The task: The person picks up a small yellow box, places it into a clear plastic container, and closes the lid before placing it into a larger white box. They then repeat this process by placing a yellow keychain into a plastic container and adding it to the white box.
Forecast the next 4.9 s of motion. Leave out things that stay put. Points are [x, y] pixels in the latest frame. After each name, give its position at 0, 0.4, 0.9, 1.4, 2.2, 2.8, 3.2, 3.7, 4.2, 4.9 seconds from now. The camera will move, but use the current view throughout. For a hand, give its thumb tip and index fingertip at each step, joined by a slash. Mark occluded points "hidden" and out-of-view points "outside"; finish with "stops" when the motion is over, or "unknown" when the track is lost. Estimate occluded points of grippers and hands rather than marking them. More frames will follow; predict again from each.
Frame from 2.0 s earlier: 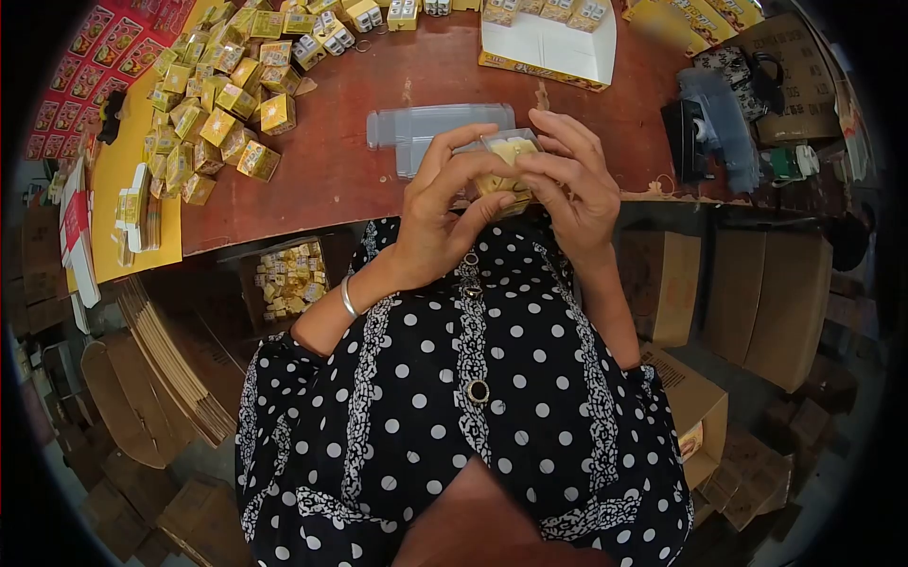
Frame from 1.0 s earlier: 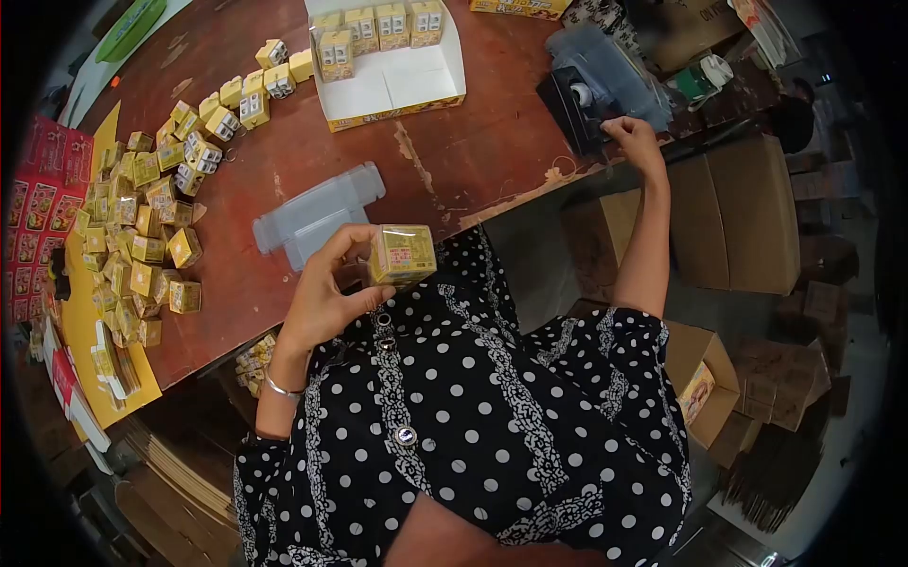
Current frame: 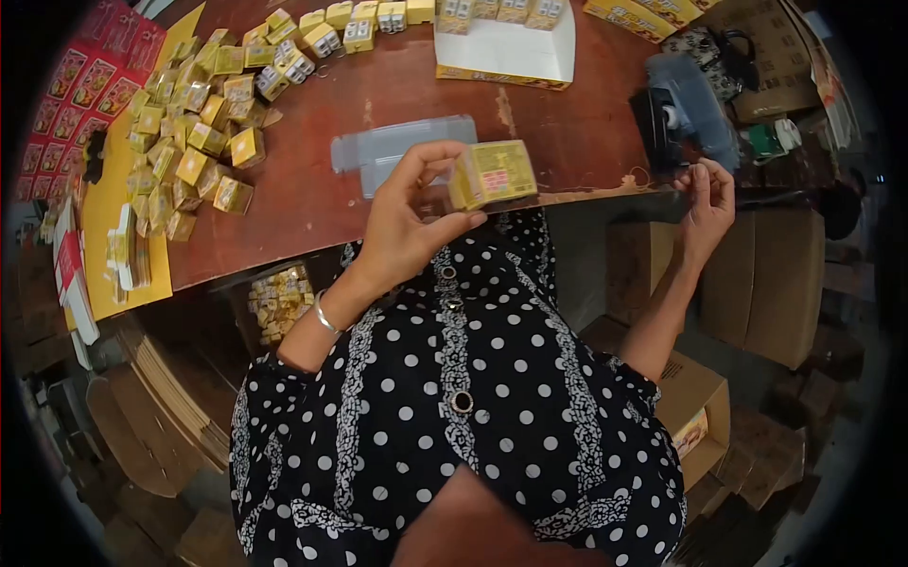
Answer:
clear plastic pack with yellow box and keychain: [492, 176] [476, 173] [481, 179] [477, 176] [488, 13] stops
clear plastic container: [394, 152] [394, 152] [394, 152] [394, 152] [394, 152] [394, 152] [410, 155] [377, 166] [351, 191] [242, 277]
left hand: [477, 216]/[465, 151] [456, 207]/[448, 149] [480, 224]/[456, 160] [458, 197]/[480, 181] [460, 42]/[433, 7] [431, 69]/[411, 30] [404, 145]/[397, 116] [378, 145]/[370, 128] [375, 219]/[354, 174] [258, 280]/[266, 221]
right hand: [701, 165]/[699, 160] [520, 193]/[546, 126] [506, 181]/[532, 133] [544, 97]/[504, 123] [501, 23]/outside [532, 26]/outside [507, 85]/[503, 72] [443, 138]/[428, 118] [404, 161]/[387, 152] [244, 189]/[213, 181]

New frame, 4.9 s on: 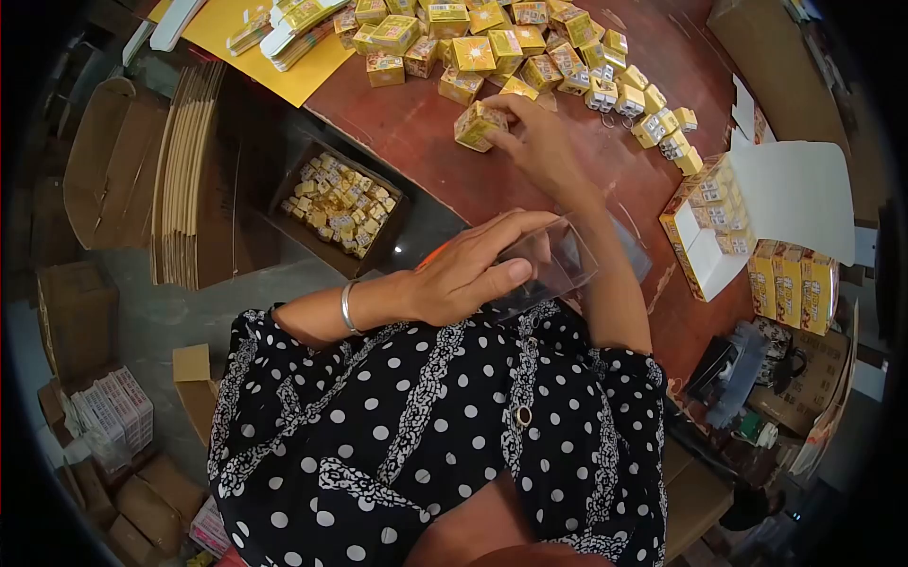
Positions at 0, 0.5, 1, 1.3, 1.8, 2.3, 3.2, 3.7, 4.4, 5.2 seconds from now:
clear plastic container: [542, 266] [490, 163] [508, 181] [541, 209] [575, 242] [605, 285] [570, 324] [570, 328] [571, 329] [581, 280]
small yellow box: [480, 126] [558, 163] [605, 126] [596, 160] [574, 195] [581, 250] [548, 301] [548, 302] [549, 302] [536, 250]
left hand: [532, 271]/[557, 223] [464, 148]/[464, 115] [499, 181]/[490, 136] [534, 212]/[531, 154] [551, 230]/[558, 155] [574, 260]/[582, 220] [557, 287]/[560, 281] [559, 294]/[562, 285] [553, 291]/[559, 284] [543, 279]/[577, 230]
right hand: [495, 131]/[485, 94] [581, 156]/[580, 143] [603, 152]/[622, 114] [603, 191]/[630, 143] [592, 213]/[598, 182] [596, 264]/[602, 235] [570, 288]/[577, 284] [573, 290]/[579, 291] [575, 299]/[577, 303] [572, 296]/[578, 257]

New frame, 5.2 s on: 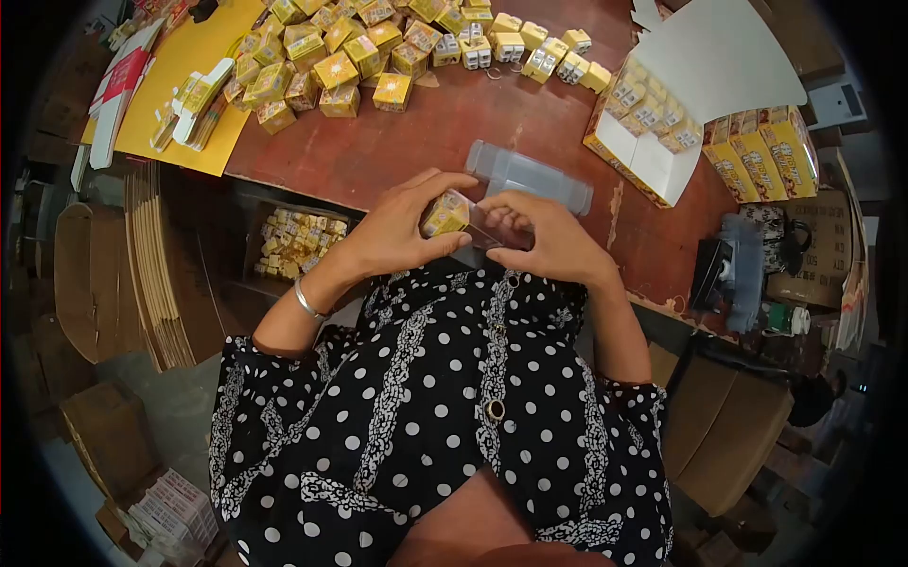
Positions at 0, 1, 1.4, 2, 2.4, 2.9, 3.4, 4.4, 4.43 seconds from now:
clear plastic container: [463, 223] [408, 179] [439, 181] [483, 201] [487, 217] [487, 286] [485, 300] [510, 287] [517, 280]
small yellow box: [447, 217] [403, 196] [439, 196] [479, 218] [483, 244] [484, 300] [483, 312] [501, 305] [505, 302]
yellow cube keychain: [541, 64] [531, 83] [544, 95] [501, 164] [492, 204] [493, 276] [490, 291] [515, 275] [520, 270]
left hand: [456, 240]/[471, 182] [388, 177]/[406, 153] [439, 198]/[429, 157] [489, 223]/[468, 174] [480, 235]/[469, 157] [485, 267]/[490, 246] [492, 282]/[486, 270] [503, 283]/[520, 255] [505, 279]/[521, 252]
right hand: [496, 247]/[488, 207] [530, 95]/[539, 69] [555, 89]/[552, 78] [530, 159]/[521, 139] [528, 173]/[518, 132] [508, 256]/[507, 240] [509, 273]/[516, 269] [538, 281]/[548, 263] [568, 275]/[576, 257]

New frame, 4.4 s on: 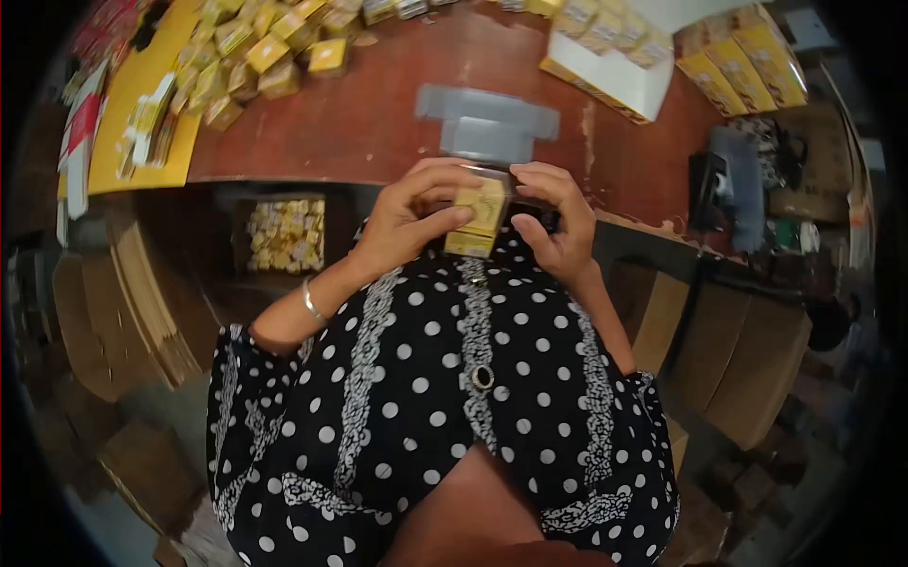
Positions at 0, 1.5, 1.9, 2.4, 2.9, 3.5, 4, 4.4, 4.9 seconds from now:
clear plastic container: [478, 214] [531, 197] [567, 169] [555, 159] [556, 187] [567, 217] [566, 210] [565, 208] [577, 200]
small yellow box: [470, 241] [518, 222] [552, 189] [550, 201] [548, 213] [570, 206] [567, 199] [565, 199] [576, 190]
yellow cube keychain: [482, 204] [541, 184] [574, 160] [559, 156] [564, 172] [554, 236] [560, 230] [558, 230] [573, 225]
left hand: [465, 216]/[478, 183] [528, 190]/[542, 161] [555, 187]/[576, 166] [550, 185]/[563, 173] [559, 195]/[566, 165] [561, 229]/[574, 177] [565, 225]/[572, 183] [563, 224]/[568, 183] [571, 223]/[578, 173]
right hand: [535, 200]/[540, 179] [718, 239]/[715, 239] [650, 204]/[674, 162] [583, 181]/[600, 143] [570, 182]/[588, 162] [588, 226]/[606, 159] [721, 216]/[717, 219] [725, 228]/[719, 229] [723, 241]/[722, 240]

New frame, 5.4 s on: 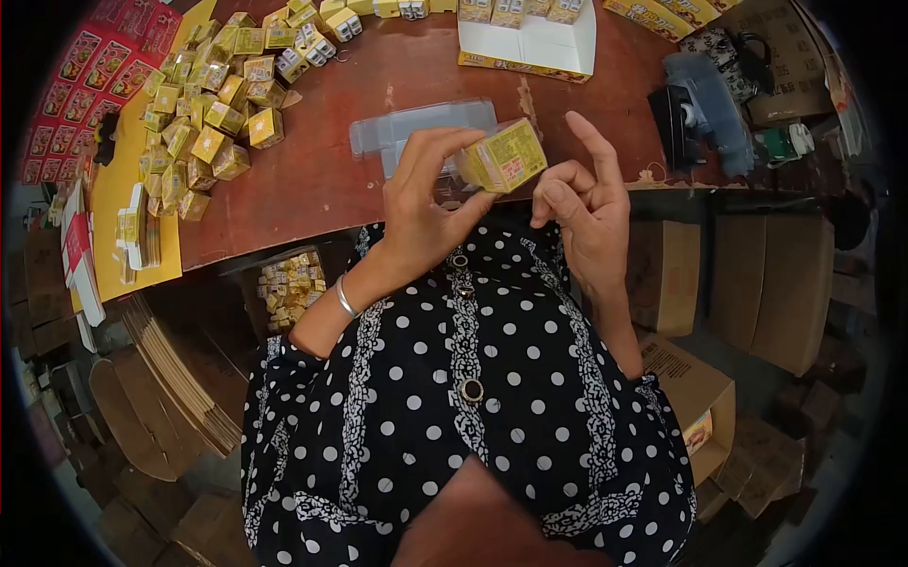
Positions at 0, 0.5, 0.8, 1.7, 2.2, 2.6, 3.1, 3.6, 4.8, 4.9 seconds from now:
clear plastic container: [501, 159] [491, 160] [499, 166] [572, 37] [541, 8] stops
small yellow box: [511, 155] [502, 153] [504, 158] [562, 53] [537, 20] stops
yellow cube keychain: [475, 169] [466, 173] [499, 128] [580, 27] [544, 1] stops
clear plastic container: [416, 130] [416, 130] [416, 130] [416, 130] [416, 130] [433, 132] [421, 138] [417, 159] [306, 179] [302, 173]
yellow cube keychain: [343, 23] [343, 23] [343, 23] [343, 23] [343, 23] [343, 23] [343, 23] [343, 23] [318, 49] [322, 50]
left hand: [485, 187]/[478, 134] [482, 190]/[467, 136] [502, 206]/[477, 151] [465, 125]/[469, 63] [486, 36]/outside [425, 149]/[419, 96] [415, 127]/[404, 112] [427, 181]/[409, 123] [308, 190]/[302, 169] [307, 191]/[300, 171]
right hand: [547, 183]/[568, 119] [524, 172]/[550, 122] [516, 184]/[518, 155] [580, 54]/[588, 27] [549, 21]/[567, 0] [583, 32]/[595, 10] [479, 111]/[473, 88] [455, 174]/[430, 137] [303, 63]/[310, 31] [313, 61]/[316, 31]

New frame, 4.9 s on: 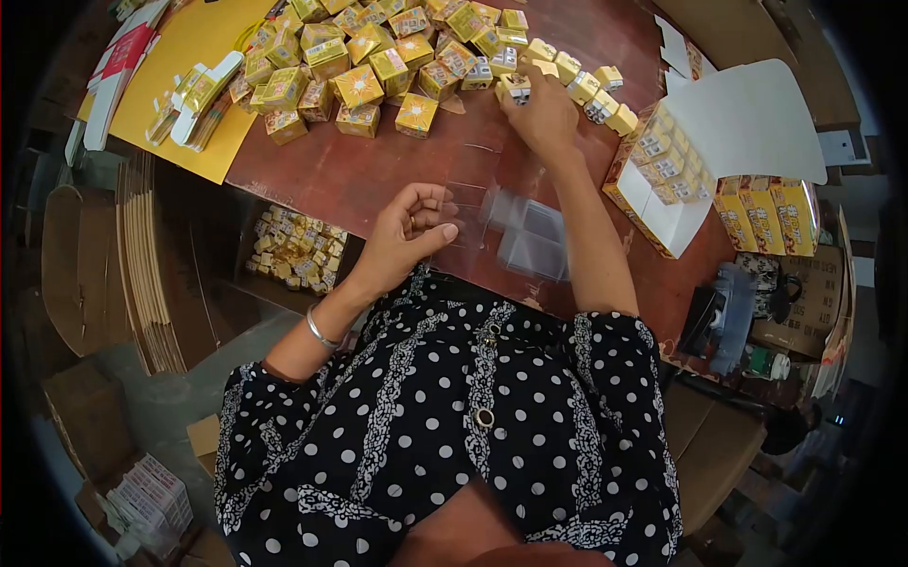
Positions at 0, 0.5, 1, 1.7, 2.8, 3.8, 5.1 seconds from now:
clear plastic container: [465, 215] [454, 238] [462, 242] [484, 215] [504, 268] [521, 338] [512, 377]
yellow cube keychain: [515, 88] [536, 109] stops
small yellow box: [487, 40] [470, 26] [526, 150] [529, 162] [523, 207] [515, 286] [501, 341]
left hand: [451, 229]/[448, 199] [442, 234]/[435, 202] [448, 234]/[446, 203] [462, 195]/[471, 185] [501, 255]/[496, 200] [505, 319]/[508, 267] [504, 336]/[503, 331]
right hand: [504, 93]/[525, 69] [454, 67]/[471, 32] [550, 150]/[542, 147] [521, 175]/[555, 139] [544, 232]/[547, 194] [519, 307]/[528, 271] [518, 330]/[525, 324]

